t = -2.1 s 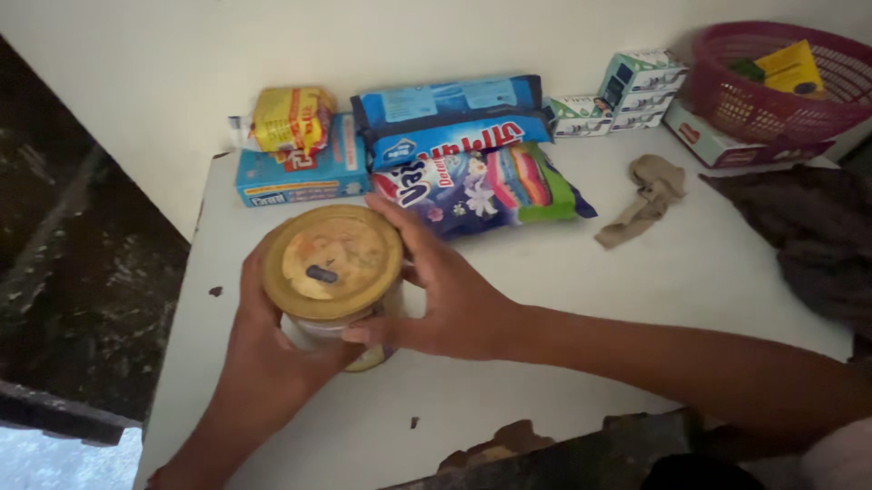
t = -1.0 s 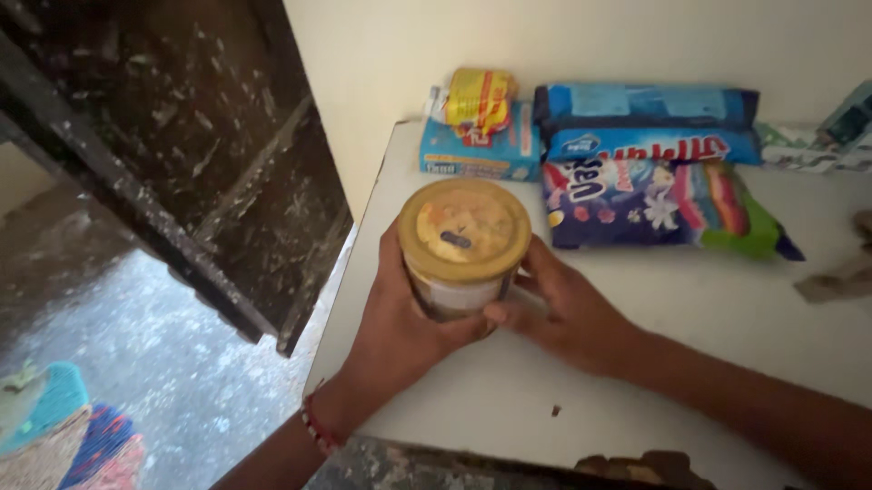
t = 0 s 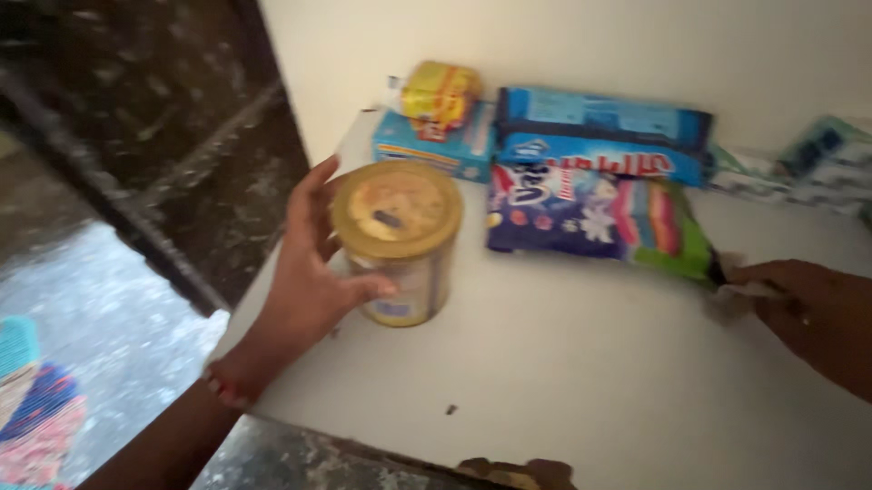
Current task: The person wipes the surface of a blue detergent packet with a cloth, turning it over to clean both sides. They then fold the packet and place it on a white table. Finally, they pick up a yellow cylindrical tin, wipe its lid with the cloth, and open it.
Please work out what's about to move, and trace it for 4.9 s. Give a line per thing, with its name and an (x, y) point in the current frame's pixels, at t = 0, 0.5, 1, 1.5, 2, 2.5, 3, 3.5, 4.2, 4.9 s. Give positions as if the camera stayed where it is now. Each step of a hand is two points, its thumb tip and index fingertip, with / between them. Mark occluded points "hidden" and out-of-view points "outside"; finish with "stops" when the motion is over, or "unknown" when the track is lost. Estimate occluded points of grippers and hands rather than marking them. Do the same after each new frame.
yellow cylindrical tin: (401, 268) (386, 265) (381, 266) (387, 270) (388, 280) stops
round gold tin lid: (396, 210) (380, 214) (378, 214) (381, 212) (385, 214) (382, 209) (386, 211) (384, 214) stops
small beige cloth: (743, 293) (361, 196) (320, 168) (418, 179) (352, 249) (332, 174) (396, 169) (424, 209) (436, 235) (397, 171)
left hand: (404, 297)/(341, 161) (411, 282)/(365, 171) (402, 286)/(381, 198) (410, 289)/(361, 169) (409, 290)/(363, 170) (407, 288)/(368, 184) (406, 290)/(361, 173) (404, 291)/(355, 169) (408, 297)/(359, 172) (408, 299)/(363, 176)
right hand: (754, 304)/(748, 283) (428, 235)/(360, 189) (390, 202)/(324, 183) (477, 236)/(434, 206) (438, 274)/(376, 248) (391, 213)/(354, 185) (444, 183)/(412, 169) (466, 235)/(448, 213) (457, 230)/(430, 231) (449, 181)/(405, 179)

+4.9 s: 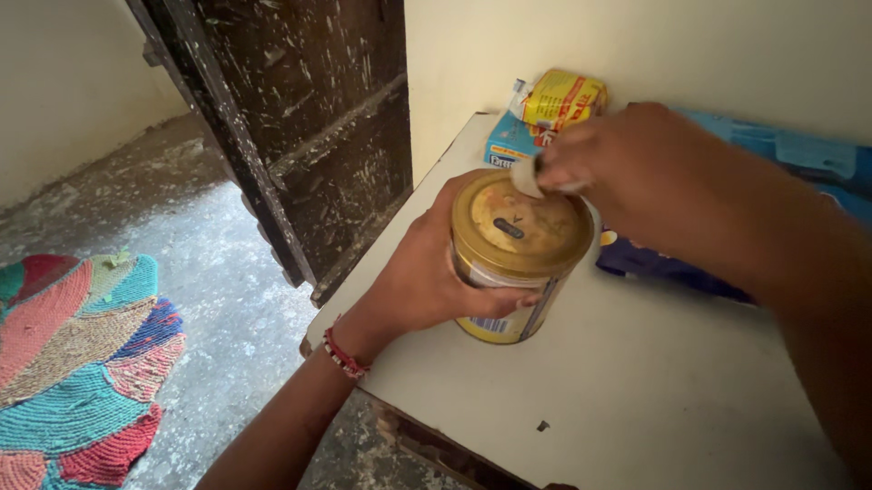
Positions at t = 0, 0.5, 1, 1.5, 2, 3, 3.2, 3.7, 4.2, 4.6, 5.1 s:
yellow cylindrical tin: (512, 282) (511, 287) (511, 286) (516, 284) (516, 284) (508, 283) (508, 282) (501, 273) (486, 265) (481, 265) (479, 261)
round gold tin lid: (522, 222) (517, 224) (521, 223) (528, 222) (527, 222) (514, 221) (513, 227) (510, 208) (497, 202) (497, 210) (493, 208)
small beige cloth: (534, 177) (507, 262) (557, 184) (514, 244) (564, 187) (535, 257) (481, 212) (595, 150) hidden hidden hidden
left hand: (528, 307)/(500, 177) (524, 309)/(499, 172) (527, 308)/(498, 173) (520, 309)/(491, 168) (525, 306)/(489, 160) (520, 304)/(488, 165) (520, 302)/(487, 162) (520, 285)/(475, 166) (523, 280)/(466, 160) (509, 279)/(459, 156) (513, 280)/(458, 153)
right hand: (591, 195)/(542, 186) (582, 260)/(534, 261) (605, 206)/(566, 199) (578, 238)/(523, 245) (613, 197)/(568, 189) (564, 252)/(538, 244) (500, 224)/(477, 207) (615, 168)/(588, 154) (503, 250)/(504, 124) (475, 303)/(474, 152) (476, 301)/(494, 139)

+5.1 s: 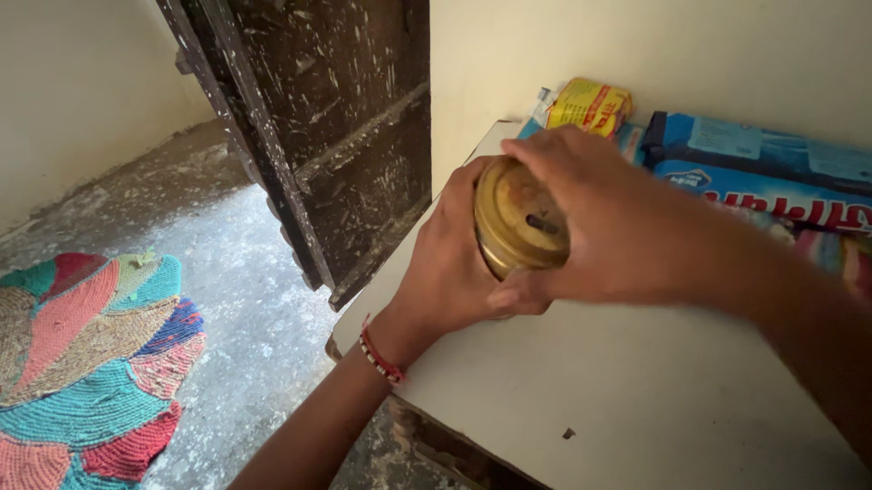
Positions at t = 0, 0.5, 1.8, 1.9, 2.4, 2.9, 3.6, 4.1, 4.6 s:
yellow cylindrical tin: (512, 265) (504, 262) (513, 278) (515, 279) (506, 278) (502, 279) (500, 282) (510, 278) (519, 276)
round gold tin lid: (529, 214) (522, 209) (536, 192) (540, 173) (515, 207) (509, 214) (506, 221) (521, 219) (531, 218)
left hand: (546, 285)/(497, 159) (537, 299)/(485, 164) (523, 316)/(499, 188) (523, 317)/(501, 185) (523, 301)/(496, 179) (518, 294)/(496, 153) (517, 291)/(502, 170) (533, 290)/(514, 188) (539, 282)/(527, 182)
right hand: (510, 304)/(530, 146) (486, 297)/(534, 149) (551, 236)/(509, 182) (553, 211)/(515, 168) (542, 266)/(492, 207) (544, 277)/(487, 212) (527, 263)/(497, 222) (550, 283)/(530, 230) (569, 273)/(564, 217)

